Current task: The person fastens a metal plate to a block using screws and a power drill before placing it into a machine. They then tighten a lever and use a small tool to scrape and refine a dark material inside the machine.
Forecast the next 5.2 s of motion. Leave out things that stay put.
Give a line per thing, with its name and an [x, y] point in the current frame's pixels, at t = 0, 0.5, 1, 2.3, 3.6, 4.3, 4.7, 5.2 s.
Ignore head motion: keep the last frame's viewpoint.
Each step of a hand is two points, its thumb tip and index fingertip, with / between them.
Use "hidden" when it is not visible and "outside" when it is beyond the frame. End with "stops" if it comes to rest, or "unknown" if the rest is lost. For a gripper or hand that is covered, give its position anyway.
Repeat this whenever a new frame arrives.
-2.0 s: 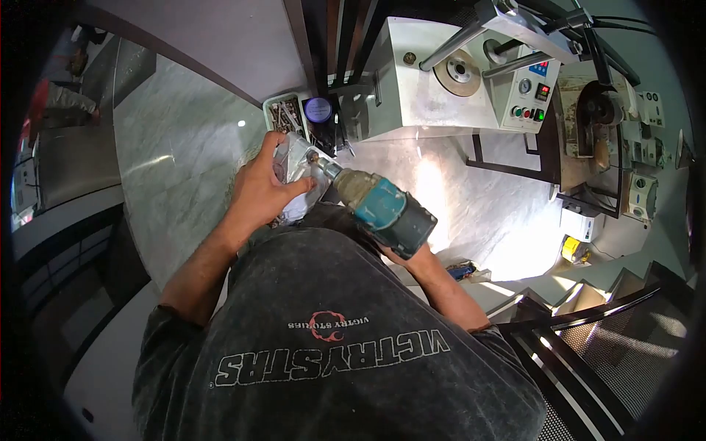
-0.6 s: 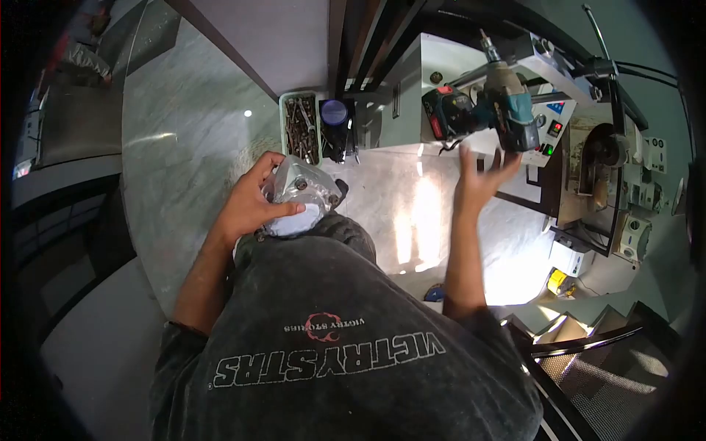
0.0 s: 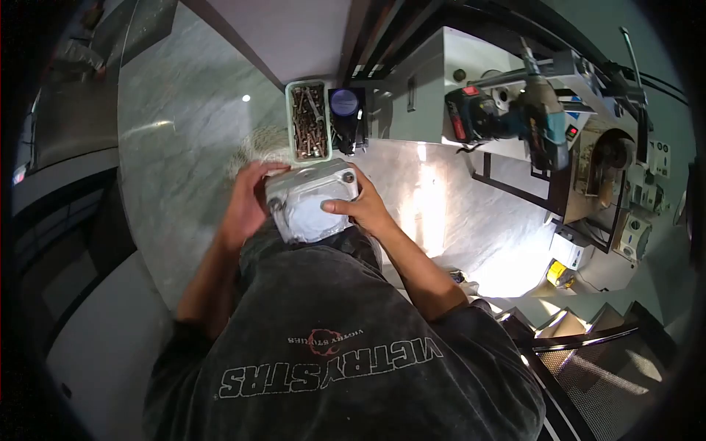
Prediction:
square metal mold block with white center: [312, 201] [240, 188] [224, 199] [275, 224] [271, 261] [260, 298] [265, 285] [274, 254]
dark metal bolt: hidden hidden [304, 115] [299, 196] hidden hidden hidden [306, 285]
left hand: [276, 174]/[293, 167] [245, 196]/[219, 170] [222, 198]/[207, 180] [259, 199]/[274, 207] [253, 295]/[212, 245] [235, 321]/[221, 331] [249, 298]/[237, 307] [270, 307]/[251, 231]
right hand: [323, 204]/[329, 164] [298, 131]/[300, 130] [299, 114]/[302, 111] [301, 186]/[298, 187] [348, 222]/[294, 182] [379, 262]/[342, 140] [368, 227]/[304, 151] [330, 213]/[305, 214]

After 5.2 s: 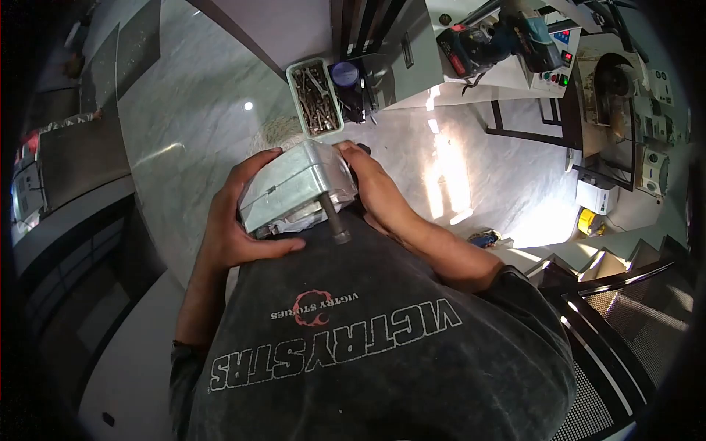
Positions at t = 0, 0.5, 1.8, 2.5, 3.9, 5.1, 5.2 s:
square metal mold block with white center: [297, 190] [310, 168] [375, 150] [378, 153] [325, 130] [290, 112] [292, 114]
teal cordless power drill: [521, 33] [521, 33] [448, 174] [463, 173] [458, 154] [438, 178] [439, 179]
left hand: [298, 247]/[269, 156] [290, 171]/[292, 129] [384, 167]/[364, 111] [384, 174]/[361, 113] [340, 168]/[272, 92] [288, 148]/[230, 80] [287, 148]/[232, 82]
right hand: [348, 144]/[324, 153] [403, 115]/[423, 102] [445, 197]/[439, 173] [440, 199]/[442, 177] [428, 182]/[428, 155] [422, 208]/[421, 184] [420, 208]/[419, 185]

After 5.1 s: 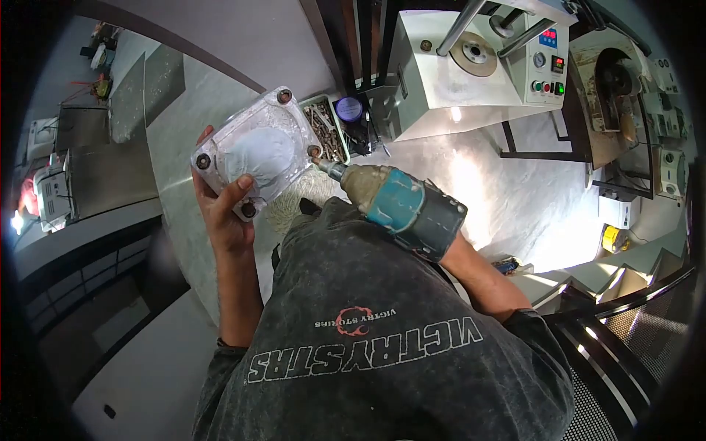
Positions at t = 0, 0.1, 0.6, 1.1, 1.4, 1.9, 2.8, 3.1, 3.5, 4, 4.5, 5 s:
square metal mold block with white center: [257, 152] [259, 153] [270, 160] [270, 164] [294, 171] [302, 163] [276, 210] [253, 257] [226, 267] [230, 242] [247, 244] [268, 248]
teal cordless power drill: [397, 202] [399, 203] [401, 203] [393, 219] [412, 245] [384, 208] [384, 172] [332, 136] [316, 116] [325, 130] [283, 199] [300, 148]
left hand: [250, 180]/[215, 128] [250, 181]/[217, 130] [238, 173]/[227, 133] [244, 163]/[234, 126] [275, 156]/[267, 131] [286, 143]/[277, 128] [265, 198]/[247, 194] [248, 249]/[233, 255] [217, 263]/[204, 263] [220, 241]/[210, 235] [238, 245]/[229, 239] [260, 251]/[253, 252]
right hand: [390, 232]/[388, 209] [391, 232]/[386, 210] [400, 226]/[393, 205] [403, 215]/[400, 192] [427, 232]/[408, 207] [385, 239]/[376, 217] [374, 200]/[372, 180] [329, 151]/[330, 140] [307, 130]/[316, 117] [317, 146]/[323, 132] [287, 211]/[283, 195] [303, 154]/[303, 149]

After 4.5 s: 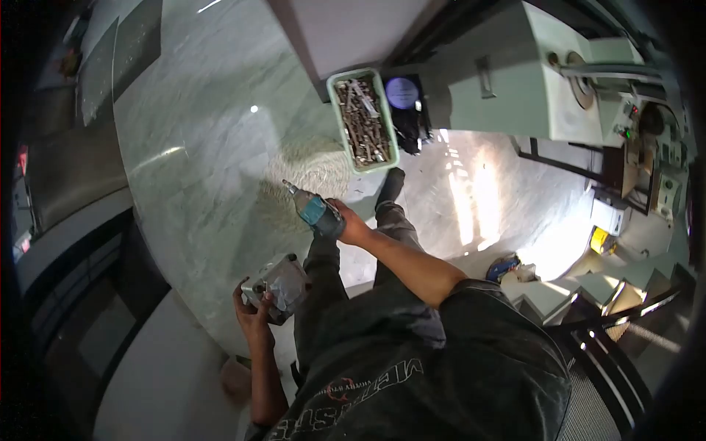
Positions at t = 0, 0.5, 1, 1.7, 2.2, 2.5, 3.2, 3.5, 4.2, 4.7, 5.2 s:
square metal mold block with white center: [278, 288] [285, 267] [298, 249] [348, 250] [376, 249] [377, 247] [354, 246] [342, 252] [331, 266] [255, 332] [126, 299]
teal cordless power drill: [316, 212] [301, 133] [319, 141] hidden hidden hidden hidden hidden hidden [329, 143] [329, 143]
blue and white toothbrush: hidden hidden hidden [417, 131] [433, 157] [420, 169] [377, 202] [400, 212] [395, 222] [435, 150] [253, 159]
left hand: [268, 294]/[247, 280] [277, 274]/[264, 271] [290, 255]/[273, 249] [348, 243]/[322, 228] [380, 249]/[355, 227] [384, 244]/[357, 219] [358, 246]/[332, 223] [345, 252]/[322, 227] [326, 267]/[308, 241] [214, 349]/[214, 310] [112, 313]/[118, 294]
right hand: [321, 229]/[315, 206] [315, 137]/[315, 131] [317, 147]/[320, 140] [422, 141]/[426, 139] [433, 179]/[434, 175] [427, 181]/[425, 179] [391, 202]/[389, 202] [404, 187]/[405, 193] [385, 204]/[387, 203] [417, 137]/[413, 138] [211, 125]/[222, 124]

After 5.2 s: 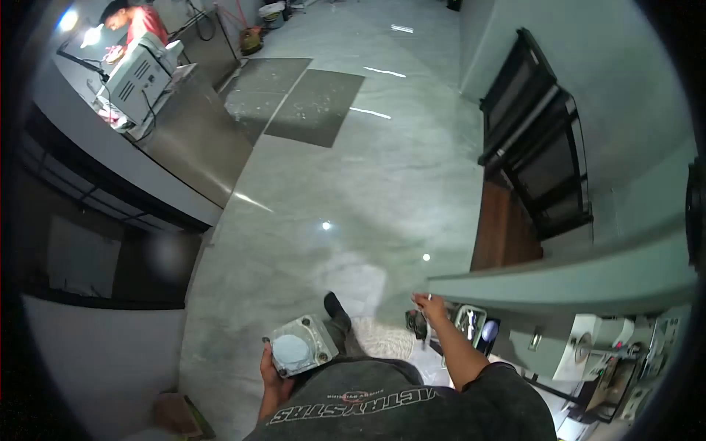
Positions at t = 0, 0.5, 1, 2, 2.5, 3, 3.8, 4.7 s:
square metal mold block with white center: [300, 346] [288, 108] [264, 30] [252, 2] outside outside [299, 8] [307, 163]
blue and white toothbrush: [428, 326] [432, 208] [373, 61] outside outside [291, 17] hidden hidden
left hand: [265, 341]/[286, 335] [261, 102]/[284, 98] [249, 30]/[262, 29] [243, 1]/[247, 3] outside outside [309, 0]/[306, 9] [318, 151]/[322, 167]
right hand: [416, 295]/[417, 296] [433, 172]/[433, 175] [364, 52]/[365, 56] outside outside [277, 22]/[278, 23] [269, 49]/[270, 48] [207, 160]/[211, 162]

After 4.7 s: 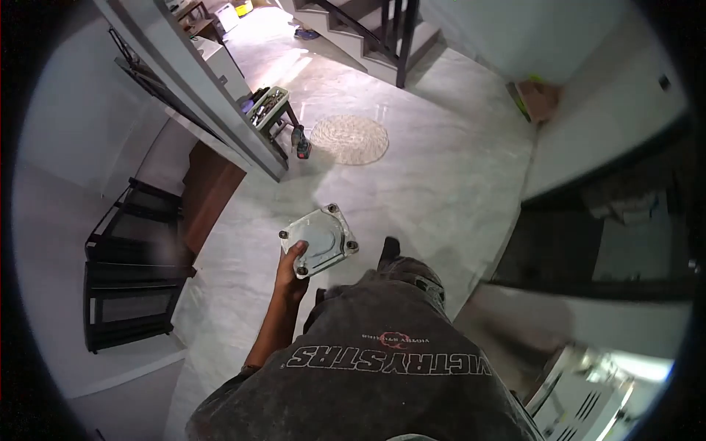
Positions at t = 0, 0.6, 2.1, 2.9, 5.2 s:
square metal mold block with white center: [319, 240] [276, 84] [170, 83] [169, 77] [170, 77]
blue and white toothbrush: hidden hidden [241, 27] [193, 46] hidden
left hand: [297, 240]/[303, 233] [263, 67]/[264, 75] [169, 66]/[161, 75] [167, 61]/[155, 72] [275, 18]/[278, 18]
right hand: [477, 341]/[473, 338] [469, 119]/[470, 121] [241, 23]/[245, 24] [194, 47]/[200, 46] unknown

